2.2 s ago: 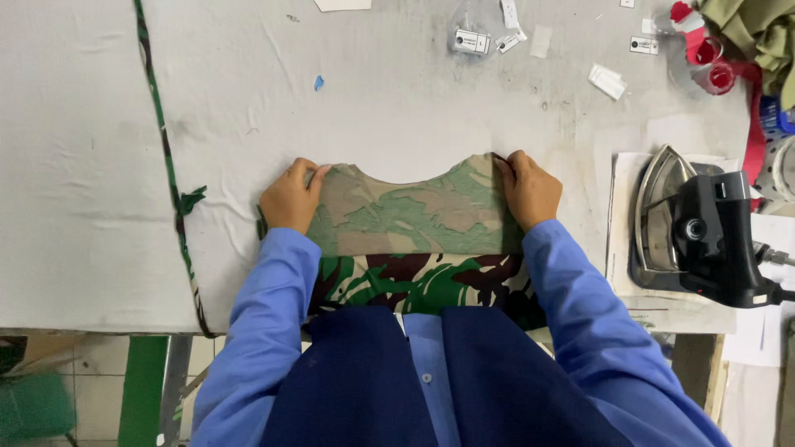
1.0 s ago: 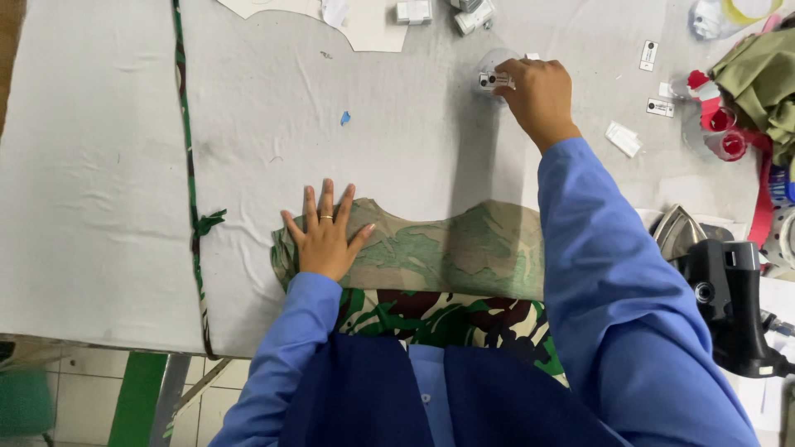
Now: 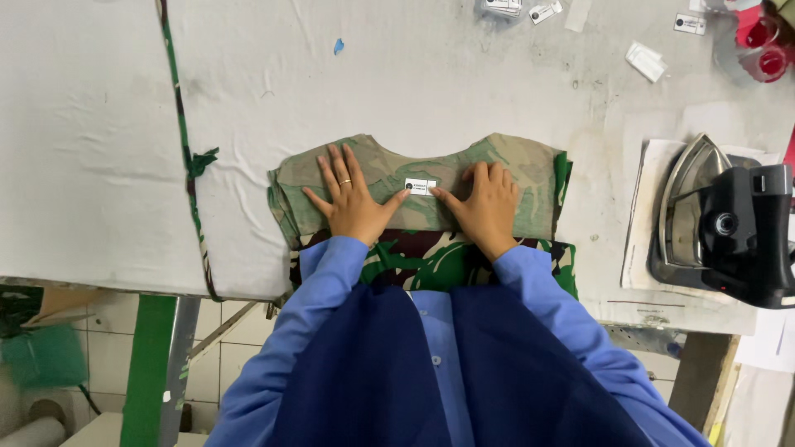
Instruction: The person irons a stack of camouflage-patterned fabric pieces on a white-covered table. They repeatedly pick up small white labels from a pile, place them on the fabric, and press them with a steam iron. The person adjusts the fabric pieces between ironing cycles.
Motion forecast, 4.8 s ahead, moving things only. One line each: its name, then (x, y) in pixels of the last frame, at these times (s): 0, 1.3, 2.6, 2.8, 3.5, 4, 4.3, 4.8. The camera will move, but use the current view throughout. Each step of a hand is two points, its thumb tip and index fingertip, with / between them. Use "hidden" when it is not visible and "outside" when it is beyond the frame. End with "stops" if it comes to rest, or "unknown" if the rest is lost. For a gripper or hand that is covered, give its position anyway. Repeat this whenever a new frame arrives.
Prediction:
black steam iron: (723, 223) (723, 223) (663, 211) (716, 223) (726, 223) stops
camouflage fabric piece: hidden hidden hidden hidden (430, 258) (428, 257) (431, 196) (426, 200)
left hand: (405, 194)/(347, 147) (403, 186)/(354, 143) (281, 153)/(269, 140) (282, 155)/(277, 146) (436, 286)/(430, 269) (360, 247)/(373, 245) (341, 151)/(339, 145) (338, 133)/(325, 134)
right hand: (433, 193)/(470, 182) (466, 191)/(496, 175) (659, 168)/(686, 151) (740, 172)/(775, 171) (443, 288)/(448, 281) (505, 268)/(492, 252) (539, 155)/(543, 156) (528, 140)/(537, 141)

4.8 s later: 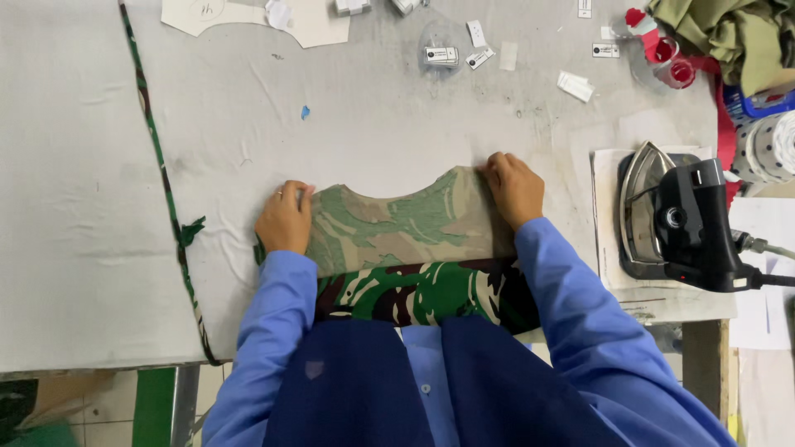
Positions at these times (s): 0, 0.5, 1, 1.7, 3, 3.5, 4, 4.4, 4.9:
black steam iron: (678, 219) (678, 219) (678, 219) (678, 219) (678, 219) (678, 219) (676, 214) (478, 211) (510, 202)
small white label: (441, 56) (441, 56) (438, 42) (452, 22) (400, 226) stops
left hand: (312, 188)/(300, 190) (372, 212)/(358, 177) (372, 209)/(355, 174) (371, 217)/(353, 182) (388, 232)/(325, 195) (387, 231)/(326, 195) (293, 216)/(254, 200) (285, 214)/(277, 221) (277, 209)/(270, 215)
right hand: (485, 169)/(494, 168) (473, 94)/(478, 71) (440, 50)/(440, 35) (442, 28)/(451, 16) (413, 229)/(440, 217) (409, 231)/(439, 216) (696, 170)/(703, 179) (467, 223)/(479, 191) (488, 188)/(505, 165)

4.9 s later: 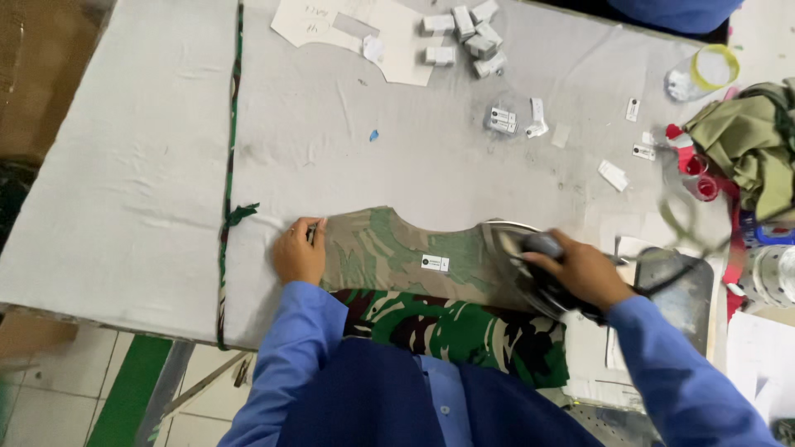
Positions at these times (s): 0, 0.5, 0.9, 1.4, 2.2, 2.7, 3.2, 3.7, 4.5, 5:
black steam iron: (542, 271) (680, 311) (678, 319) stops
camouflage fabric piece: hidden hidden (431, 314) (432, 317) (441, 271) (434, 269) stops
small white label: (503, 115) (503, 115) (503, 115) (503, 115) (503, 115) (503, 115) (507, 125) (440, 266) stops
left hand: (324, 221)/(316, 224) (334, 222)/(324, 215) (437, 336)/(425, 317) (361, 287)/(362, 283) (417, 286)/(411, 253) (416, 247)/(406, 212) (414, 251)/(400, 212) (397, 266)/(364, 229) (434, 264)/(397, 211) (429, 263)/(392, 211)
right hand: (527, 253)/(544, 237) (665, 269)/(707, 262) (440, 316)/(441, 319) (526, 326)/(513, 308) (472, 288)/(489, 259) (515, 135)/(519, 127) (521, 133)/(516, 128) (447, 279)/(469, 263) (444, 266)/(477, 249) (449, 269)/(486, 250)

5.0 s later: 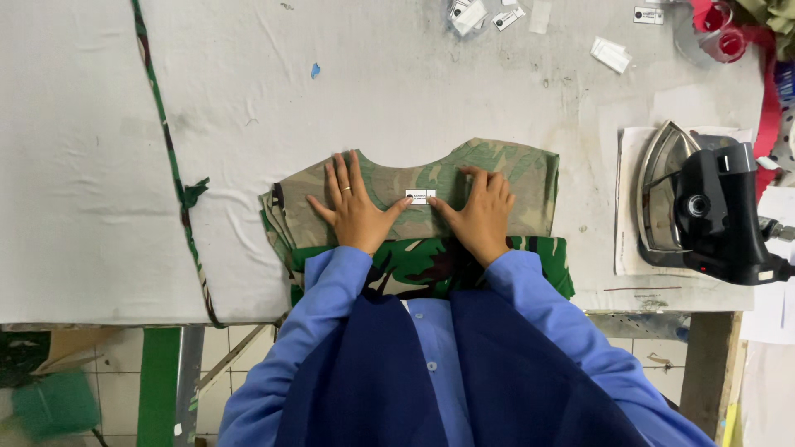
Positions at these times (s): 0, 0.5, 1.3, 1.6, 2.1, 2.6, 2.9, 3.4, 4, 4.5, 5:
black steam iron: (701, 205) (701, 205) (490, 190) (405, 196) (698, 199) stops
camouflage fabric piece: hidden hidden hidden hidden hidden (424, 261) (422, 260) (423, 202) (415, 198) (417, 206) (417, 206)
small white label: hidden hidden hidden hidden hidden hidden hidden hidden hidden (459, 19) outside
left hand: (407, 202)/(352, 153) (409, 202)/(360, 154) (270, 174)/(268, 170) (237, 184)/(238, 176) (257, 176)/(258, 167) (423, 287)/(412, 260) (397, 269)/(402, 261) (311, 176)/(314, 173) (343, 187)/(308, 157) (377, 189)/(359, 151) (378, 189)/(360, 153)
right hand: (429, 204)/(467, 174) (436, 201)/(471, 173) (466, 205)/(480, 171) (364, 227)/(363, 185) (715, 137)/(727, 162) (422, 287)/(429, 281) (437, 283)/(438, 270) (530, 173)/(522, 157) (484, 174)/(495, 136) (468, 20)/(465, 6) outside

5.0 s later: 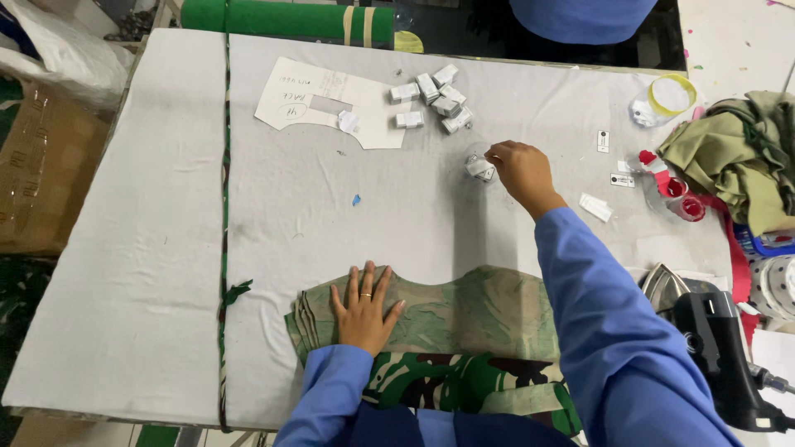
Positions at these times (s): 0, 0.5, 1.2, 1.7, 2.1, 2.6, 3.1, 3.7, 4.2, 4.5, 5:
black steam iron: (696, 340) (696, 340) (696, 340) (696, 340) (696, 340) (696, 340) (696, 340) (695, 336) (489, 315) (453, 315) (694, 349)
small white label: (486, 161) (428, 310) (440, 307) (445, 331) (438, 317) stops
left hand: (402, 303)/(390, 271) (426, 311)/(438, 321) (433, 305)/(440, 300) (423, 344)/(412, 315) (425, 323)/(383, 282) (429, 320)/(382, 277) (431, 321)/(383, 276) (372, 294)/(337, 267) (314, 283)/(303, 273) (298, 289)/(294, 279) (309, 284)/(307, 276)
right hand: (493, 159)/(492, 159) (442, 335)/(434, 323) (487, 311)/(489, 303) (448, 334)/(453, 320) (452, 322)/(477, 314) (453, 319)/(481, 310) (456, 320)/(484, 310) (688, 298)/(730, 301) (460, 331)/(468, 297) (422, 335)/(427, 297) (691, 309)/(717, 317)

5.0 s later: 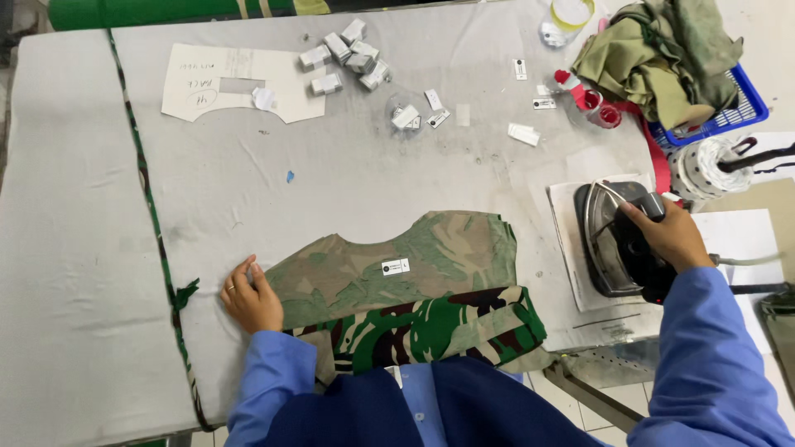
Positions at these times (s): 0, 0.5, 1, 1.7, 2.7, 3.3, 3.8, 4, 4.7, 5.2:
camouflage fabric piece: hidden (417, 338) (407, 313) (398, 275) (399, 270) (383, 272) stops
left hand: (255, 267)/(252, 260) (424, 345)/(411, 327) (342, 314)/(338, 305) (326, 244)/(321, 247) (381, 286)/(377, 254) (346, 253)/(325, 224) stops
right hand: (617, 204)/(643, 206) (426, 339)/(428, 332) (474, 295)/(465, 283) (463, 233)/(485, 229) (438, 268)/(431, 232) (417, 113)/(410, 110) (414, 115)/(409, 108) (416, 124)/(408, 114) (415, 111)/(413, 108) (408, 120)/(409, 111)

